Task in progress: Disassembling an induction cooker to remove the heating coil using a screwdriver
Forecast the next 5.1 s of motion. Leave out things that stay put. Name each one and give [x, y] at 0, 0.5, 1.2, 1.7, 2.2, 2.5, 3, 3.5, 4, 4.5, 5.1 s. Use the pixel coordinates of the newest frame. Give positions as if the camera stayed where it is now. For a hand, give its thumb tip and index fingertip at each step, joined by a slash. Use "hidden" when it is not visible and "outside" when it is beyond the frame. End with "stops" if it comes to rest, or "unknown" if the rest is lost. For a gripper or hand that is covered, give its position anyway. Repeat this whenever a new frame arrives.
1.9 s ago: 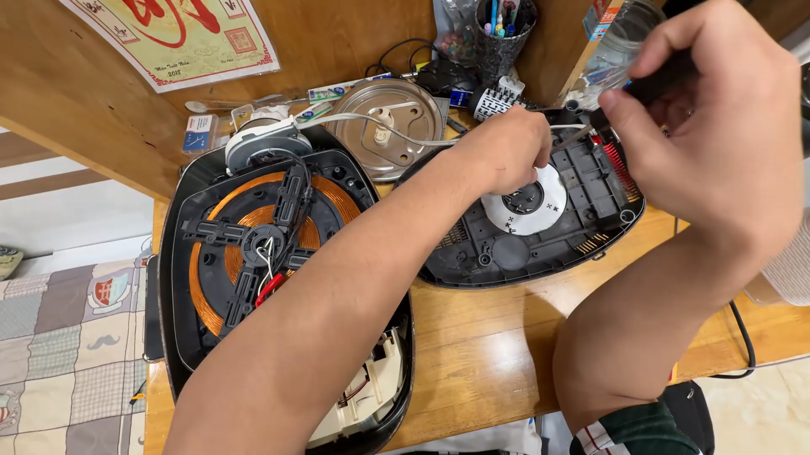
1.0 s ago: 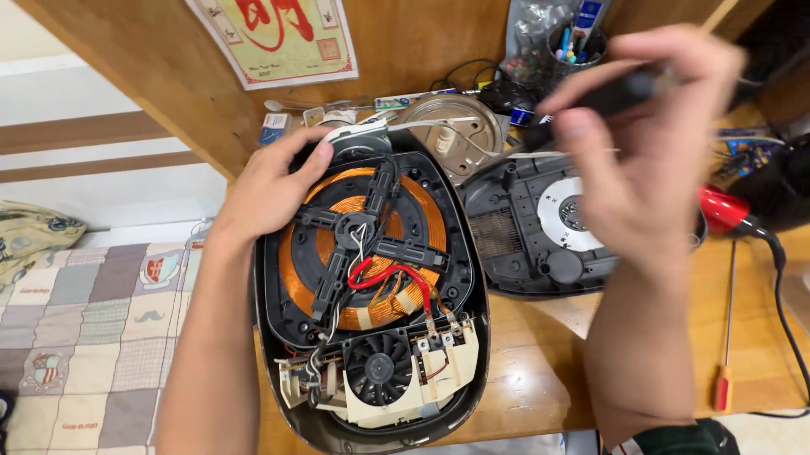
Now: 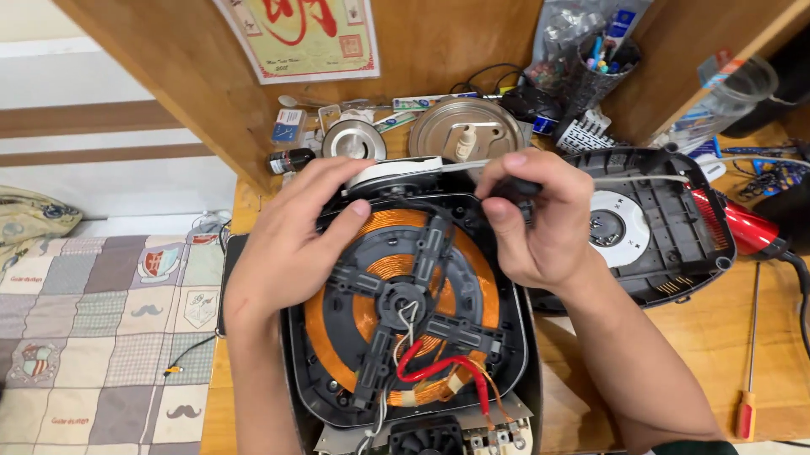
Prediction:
right hand: [496, 201]/[510, 167] [517, 189]/[540, 154] [521, 187]/[546, 151] [517, 190]/[546, 154] [516, 193]/[550, 157] [513, 198]/[549, 160] [487, 226]/[523, 184] [517, 205]/[518, 167] [504, 201]/[508, 147] [517, 194]/[512, 145] [490, 194]/[510, 164]

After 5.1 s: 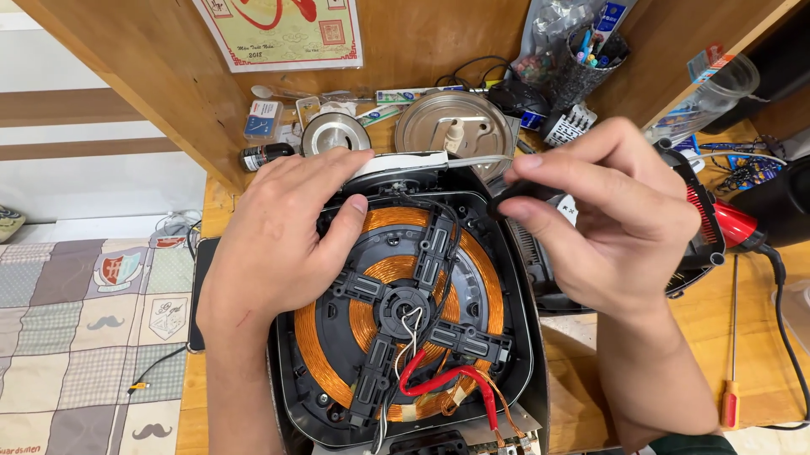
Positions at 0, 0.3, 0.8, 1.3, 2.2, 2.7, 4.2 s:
black-handled screwdriver: [519, 195] [518, 192] [517, 191] [512, 179] [507, 165] [503, 152] [501, 154]
right hand: [501, 194]/[526, 162] [490, 220]/[521, 155] [480, 211]/[512, 154] [488, 211]/[510, 136] [509, 180]/[523, 113] [507, 168]/[525, 99] [465, 199]/[525, 108]

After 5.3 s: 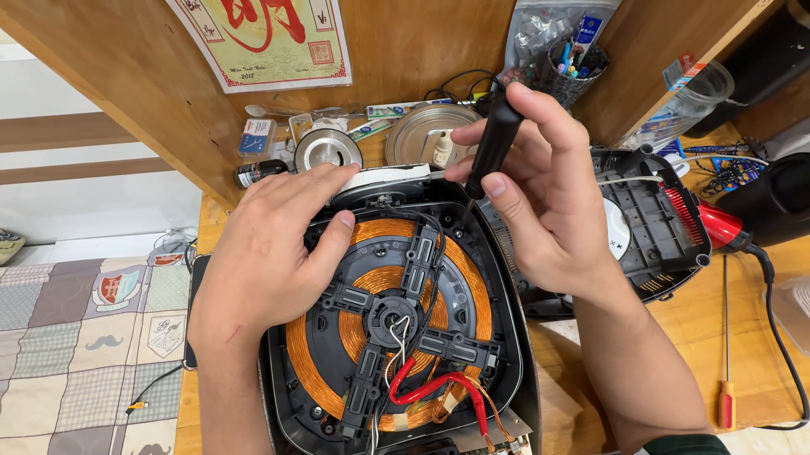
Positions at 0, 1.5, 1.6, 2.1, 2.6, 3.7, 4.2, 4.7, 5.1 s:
black-handled screwdriver: [490, 154] [478, 220] [480, 224] [466, 221] [523, 179] [496, 195] [495, 191] stops
opened induction cooker body with copper coil: [395, 336] [396, 335] [397, 334] [390, 319] [384, 311] stops
left hand: [344, 216]/[355, 171] [346, 214]/[352, 169] [347, 213]/[352, 170] [372, 180]/[385, 165] [488, 152]/[487, 154] [501, 145]/[506, 132] [515, 113]/[478, 199] [518, 115]/[488, 200] [519, 113]/[497, 199]
right hand: [493, 181]/[515, 96] [478, 234]/[485, 228] [476, 238]/[482, 227] [476, 239]/[490, 240] [482, 206]/[506, 207] [464, 216]/[477, 198] [466, 210]/[481, 192] [470, 211]/[482, 183] [469, 211]/[479, 185]

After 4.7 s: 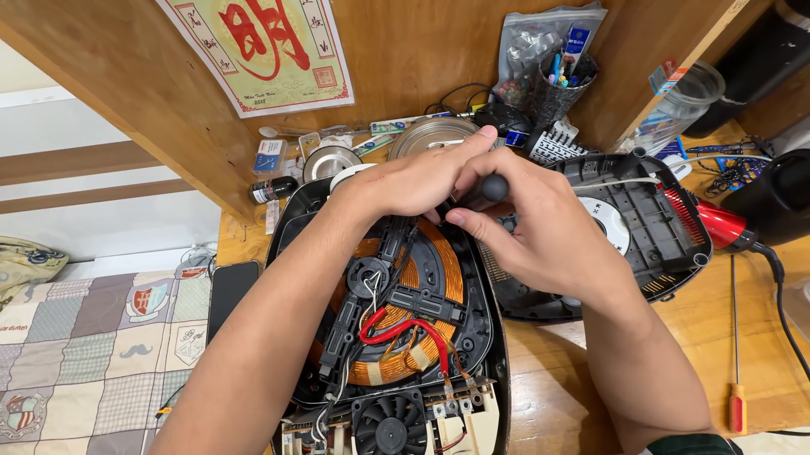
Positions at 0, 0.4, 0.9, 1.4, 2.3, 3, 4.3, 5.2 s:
black-handled screwdriver: [478, 193] [479, 194] [476, 200] [467, 194] [476, 185] [477, 181] [484, 177] [558, 171]
left hand: [493, 127]/[474, 206] [493, 125]/[483, 204] [494, 125]/[491, 189] [498, 134]/[469, 197] [484, 148]/[499, 124] [488, 144]/[499, 123] [489, 130]/[491, 188] [522, 72]/[550, 163]
right hand: [454, 216]/[463, 190] [453, 216]/[460, 192] [453, 219]/[462, 191] [439, 213]/[443, 166] [465, 199]/[458, 152] [467, 182]/[465, 144] [463, 188]/[467, 147] [549, 170]/[570, 145]

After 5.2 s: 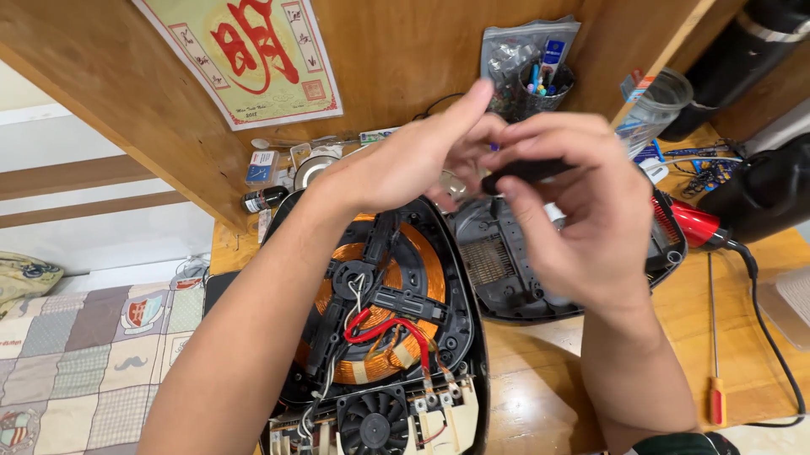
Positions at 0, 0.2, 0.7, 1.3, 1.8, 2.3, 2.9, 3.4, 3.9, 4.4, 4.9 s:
black-handled screwdriver: [519, 174] [616, 137] [725, 143] [491, 292] [539, 273] [548, 272] [556, 277] [562, 274] [562, 271] [565, 275] [607, 217]
opened induction cooker body with copper coil: [363, 313] [363, 313] [363, 313] [363, 313] [372, 321] [402, 339] [422, 360] [422, 358] [429, 356] [430, 354] [398, 363]
left hand: [482, 85]/[519, 167] [596, 59]/[622, 138] [633, 192]/[626, 177] [120, 219]/[163, 223] [264, 254]/[272, 210] [263, 314]/[276, 287] [280, 336]/[290, 307] [287, 336]/[298, 286] [280, 355]/[291, 276] [276, 358]/[288, 278] [274, 358]/[288, 278]
right hand: [511, 174]/[528, 150] [601, 129]/[635, 98] [695, 146]/[707, 109] [518, 288]/[515, 284] [524, 278]/[523, 280] [529, 282]/[523, 286] [537, 280]/[532, 293] [532, 279]/[540, 299] [532, 283]/[537, 291] [545, 281]/[543, 290] [592, 227]/[597, 223]

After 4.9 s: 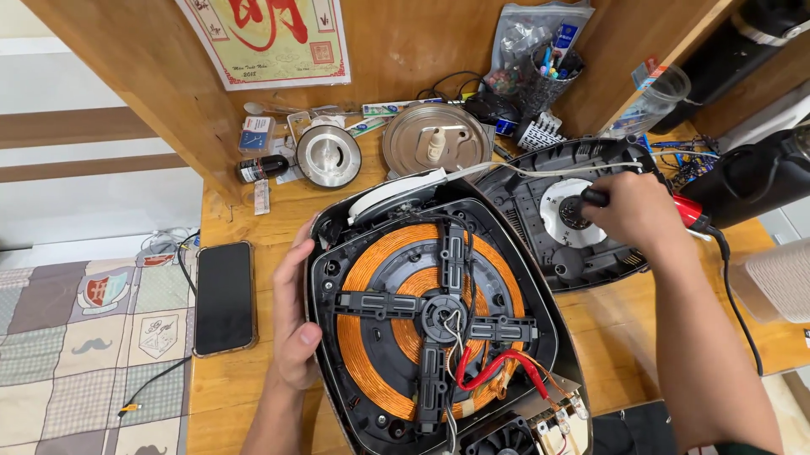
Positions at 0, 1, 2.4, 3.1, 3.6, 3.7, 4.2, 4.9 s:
black-handled screwdriver: [605, 200] [330, 264] [344, 272] [330, 287] [319, 286] [314, 283] [321, 269] [323, 283]
opened induction cooker body with copper coil: [445, 329] [411, 333] [422, 332] [419, 333] stops
left hand: [312, 326]/[315, 245] [301, 340]/[308, 244] stops
right hand: [591, 208]/[594, 206] [310, 295]/[311, 251] [319, 306]/[319, 259] [309, 325]/[309, 260] [319, 296]/[300, 272] [312, 312]/[310, 264] [307, 281]/[303, 245] [316, 310]/[312, 262]

